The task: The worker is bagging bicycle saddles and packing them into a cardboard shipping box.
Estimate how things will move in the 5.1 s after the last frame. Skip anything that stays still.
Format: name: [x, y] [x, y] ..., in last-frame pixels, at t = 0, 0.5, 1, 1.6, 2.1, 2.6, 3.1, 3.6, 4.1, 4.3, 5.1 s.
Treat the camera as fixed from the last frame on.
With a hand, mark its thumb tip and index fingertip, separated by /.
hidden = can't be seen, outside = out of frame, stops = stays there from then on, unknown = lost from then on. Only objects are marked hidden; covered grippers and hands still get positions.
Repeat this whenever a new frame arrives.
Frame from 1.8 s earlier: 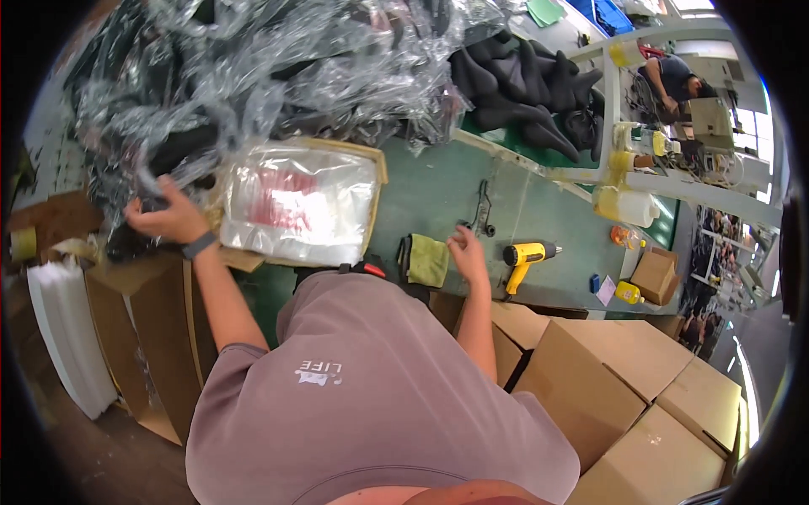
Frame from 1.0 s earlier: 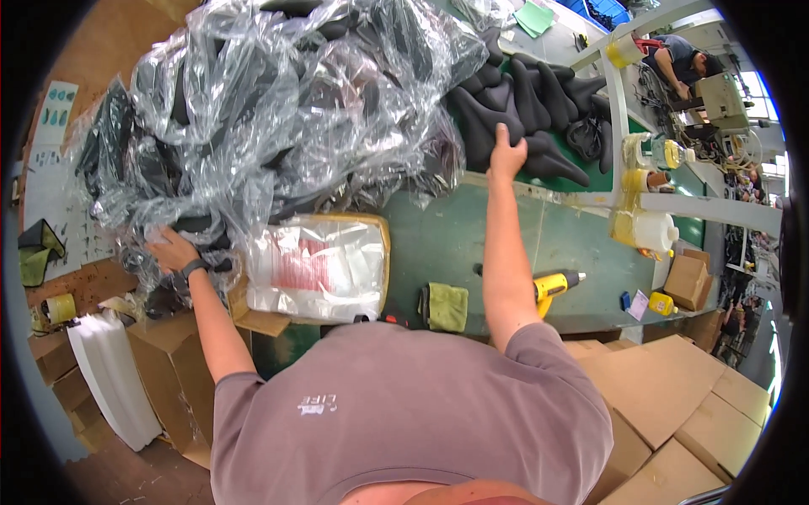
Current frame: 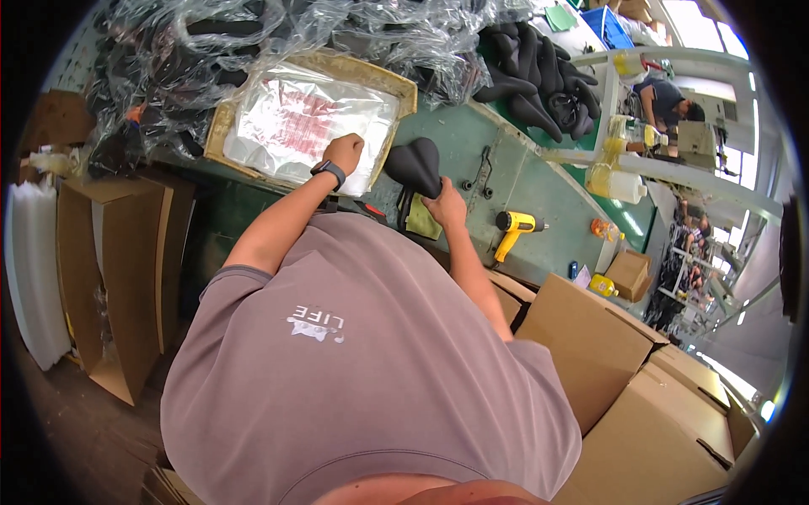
black bicycle saddle: [416, 165] [425, 168] [379, 141] [380, 152] [378, 129] hidden hidden hidden hidden hidden hidden
clear plastic bag: [301, 124] [316, 123] [286, 149] [281, 132] [328, 122] outside hidden hidden hidden hidden hidden
black bicycle saddle: [532, 114] [532, 114] [532, 114] [532, 114] [532, 114] [532, 114] [532, 114] [523, 119] [482, 143] [464, 133] [438, 156]
left hand: [364, 144]/[358, 142] [366, 165]/[351, 164] [231, 156]/[239, 149] [287, 147]/[295, 126] [302, 196]/[320, 177] outside [405, 125]/[406, 114] [380, 155]/[383, 145] [480, 190]/[492, 172] [495, 210]/[515, 189] [386, 102]/[391, 109]
right hand: [424, 204]/[443, 177] [417, 210]/[409, 185] [392, 193]/[383, 177] [405, 191]/[431, 152] [400, 171]/[384, 164] [386, 154]/[396, 113] [453, 200]/[462, 188] [539, 138]/[555, 125] [477, 176]/[491, 174] [458, 197]/[476, 184] [431, 225]/[470, 197]

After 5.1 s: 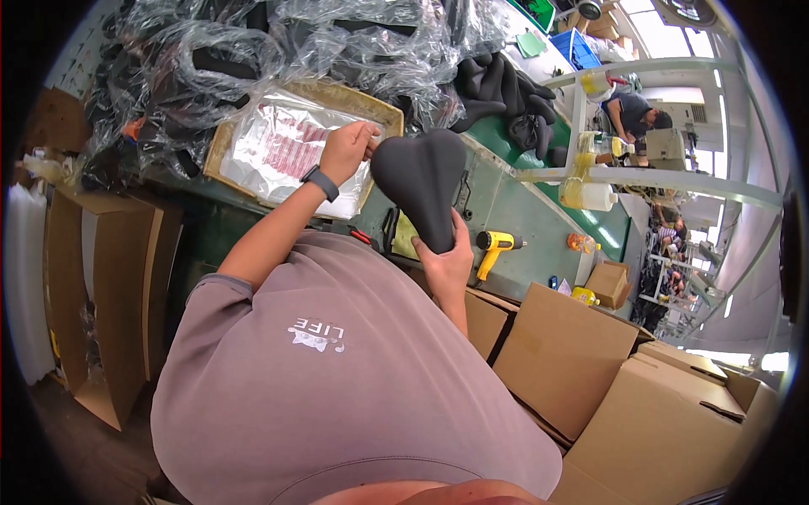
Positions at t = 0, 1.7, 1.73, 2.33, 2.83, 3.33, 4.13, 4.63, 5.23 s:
black bicycle saddle: [421, 177] [336, 137] [341, 137] [371, 168] outside hidden hidden hidden hidden
clear plastic bag: [288, 151] [275, 146] [274, 147] [361, 172] outside hidden hidden hidden hidden
black bicycle saddle: [471, 112] [471, 112] [471, 112] [471, 112] [471, 112] [471, 112] [470, 117] [445, 186] [396, 174]
left hand: [374, 128]/[377, 135] [320, 181]/[322, 184] [308, 175]/[312, 178] [355, 226]/[358, 228] outside [315, 36]/[296, 19] [355, 177]/[346, 173] [345, 183]/[342, 176] [324, 163]/[323, 167]
right hand: [421, 238]/[454, 210] [339, 172]/[334, 171] [346, 172]/[341, 172] [372, 208]/[394, 181] [378, 207]/[392, 168] [402, 252]/[411, 232] [501, 112]/[504, 121] [432, 220]/[452, 213] [384, 219]/[390, 202]

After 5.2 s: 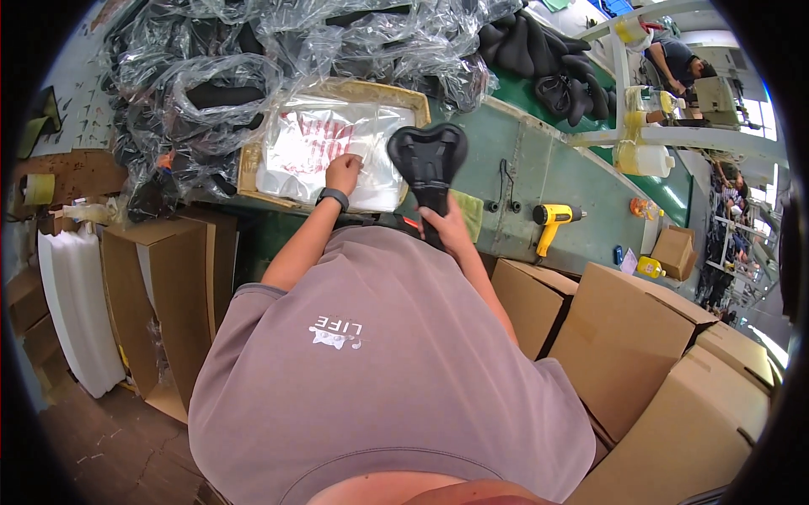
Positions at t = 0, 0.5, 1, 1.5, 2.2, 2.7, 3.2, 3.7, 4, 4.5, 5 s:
black bicycle saddle: [427, 162] [382, 127] [414, 145] [406, 1] hidden hidden hidden hidden hidden hidden hidden
clear plastic bag: [331, 149] [310, 155] [395, 139] [412, 3] hidden hidden hidden hidden hidden hidden hidden
black bicycle saddle: [555, 93] [555, 93] [555, 93] [555, 93] [555, 93] [549, 82] [511, 128] [480, 158] [472, 157] [445, 170] [457, 179]
clear plastic bag: hidden hidden hidden [447, 142] [413, 195] [411, 174] [411, 174] [362, 128] [345, 142] stops
green cloth: [468, 215] [468, 215] [468, 215] [468, 215] [468, 215] [468, 215] [468, 215] [468, 215] [468, 215] [457, 216] [433, 188]
left hand: [357, 158]/[358, 161] [294, 153]/[301, 152] [387, 218]/[390, 218] [402, 89]/[401, 54] [350, 20]/outside [385, 200]/[406, 174] [377, 185]/[384, 157] [355, 151]/[363, 134] [439, 183]/[437, 193] [421, 174]/[435, 195] [423, 195]/[431, 210]
right hand: [422, 211]/[427, 191] [389, 176]/[385, 165] [420, 198]/[446, 164] [440, 164]/[450, 135] [434, 199]/[433, 187] [532, 84]/[545, 87] [521, 163]/[499, 143] [462, 193]/[483, 190] [456, 180]/[473, 180] [477, 213]/[489, 212] [434, 202]/[437, 191]

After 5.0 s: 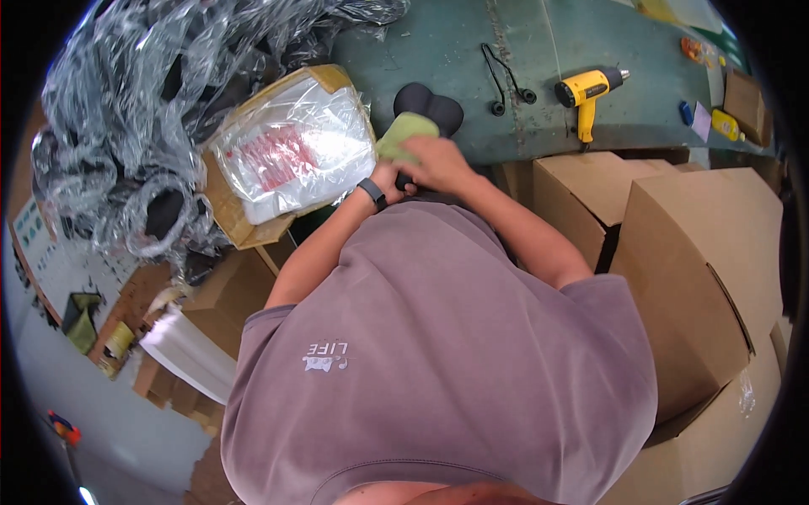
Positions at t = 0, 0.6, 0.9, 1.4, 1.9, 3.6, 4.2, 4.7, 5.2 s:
black bicycle saddle: [425, 114] [423, 104] [416, 125] [429, 106] [416, 117] [407, 112] [358, 141] [453, 171] [443, 191]
green cloth: [406, 135] [397, 124] [415, 90] [445, 61] [457, 58] stops
black metal roller tool: [504, 81] [504, 81] [504, 81] [504, 81] [496, 106] [431, 110] [466, 94] [434, 131] [434, 131]
left hand: [404, 142]/[419, 154] [388, 148]/[405, 163] [390, 151]/[410, 165] [391, 136]/[413, 152] [401, 128]/[426, 149] [419, 124]/[445, 143] [352, 148]/[395, 160] [414, 184]/[419, 188] [349, 147]/[348, 143]
right hand: [408, 156]/[410, 137] [394, 145]/[399, 133] [405, 110]/[412, 100] [444, 64]/[450, 51] [487, 115]/[511, 112] [421, 102]/[451, 103] [464, 89]/[474, 77] [453, 156]/[454, 152] [463, 190]/[464, 180]

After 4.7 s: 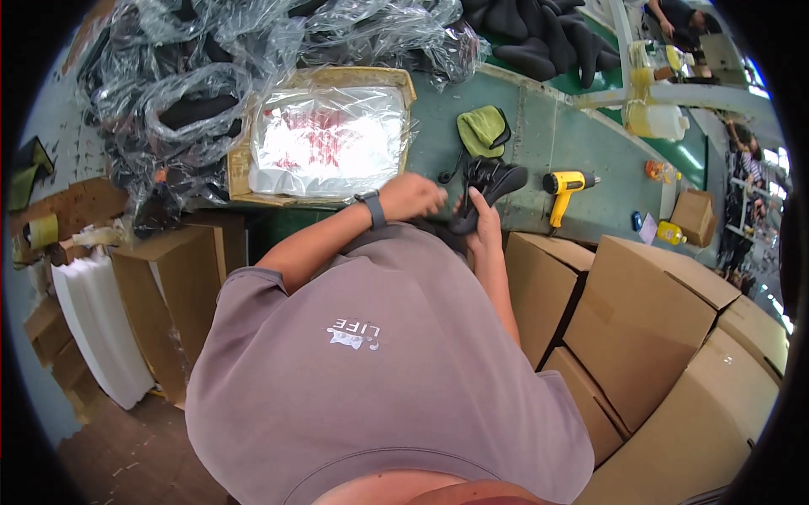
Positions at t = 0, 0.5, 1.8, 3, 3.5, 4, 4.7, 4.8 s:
black saddle in clear bag: [196, 111] [196, 111] [196, 111] [113, 177] [134, 297] [194, 284] [173, 301] [173, 301]
black bicycle saddle: [489, 186] [470, 205] [299, 198] [137, 317] [177, 300] [199, 319] [176, 326] [176, 326]
clear plastic bag: [329, 133] [327, 130] [286, 241] [143, 319] [180, 299] [198, 319] [176, 326] [176, 326]
left hand: [441, 196]/[439, 205] [380, 157]/[378, 155] [290, 301]/[300, 298] [149, 322]/[147, 305] [196, 301]/[192, 298] [203, 309]/[204, 304] [109, 257]/[103, 250] [101, 223]/[97, 213]
right hand: [472, 190]/[470, 190] [465, 225]/[464, 220] [318, 237]/[315, 208] [120, 159]/[128, 191] [134, 277]/[125, 270] [184, 272]/[183, 265] [154, 33]/[159, 8] [154, 35]/[159, 10]

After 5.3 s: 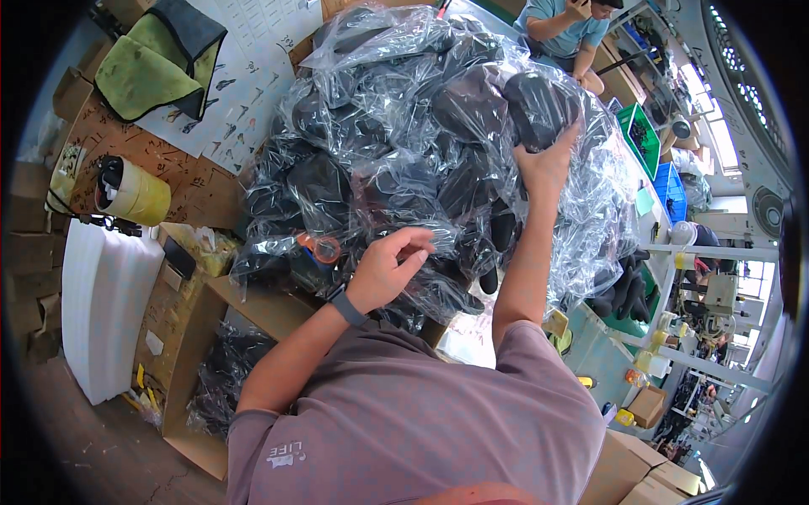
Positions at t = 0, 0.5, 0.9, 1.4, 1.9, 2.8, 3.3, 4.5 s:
black saddle in clear bag: [240, 353] [240, 353] [240, 353] [240, 353] [223, 368] [190, 399] stops
black bicycle saddle: [225, 382] [225, 382] [225, 382] [225, 382] [225, 382] [219, 383] [208, 389] [208, 389]
clear plastic bag: [225, 382] [225, 382] [225, 382] [225, 382] [225, 382] [219, 383] [208, 389] [208, 389]
black saddle in clear bag: [540, 111] [329, 236] [236, 346] [261, 310] [238, 331] [238, 331] [252, 316] [249, 333]
black saddle in clear bag: hidden [496, 117] [495, 144] [313, 233] [287, 284] [283, 291] [261, 315] [271, 301]
left hand: [422, 251]/[430, 230] [357, 331]/[345, 272] [266, 359]/[259, 344] [285, 313]/[275, 319] [253, 332]/[232, 334] [224, 366]/[209, 374] [270, 323]/[264, 307] [262, 337]/[263, 332]
right hand: [526, 142]/[579, 133] [481, 142]/[525, 112] [513, 130]/[554, 111] [329, 229]/[346, 208] [320, 319]/[319, 316] [310, 312]/[309, 316] [284, 349]/[283, 336] [251, 301]/[249, 279]

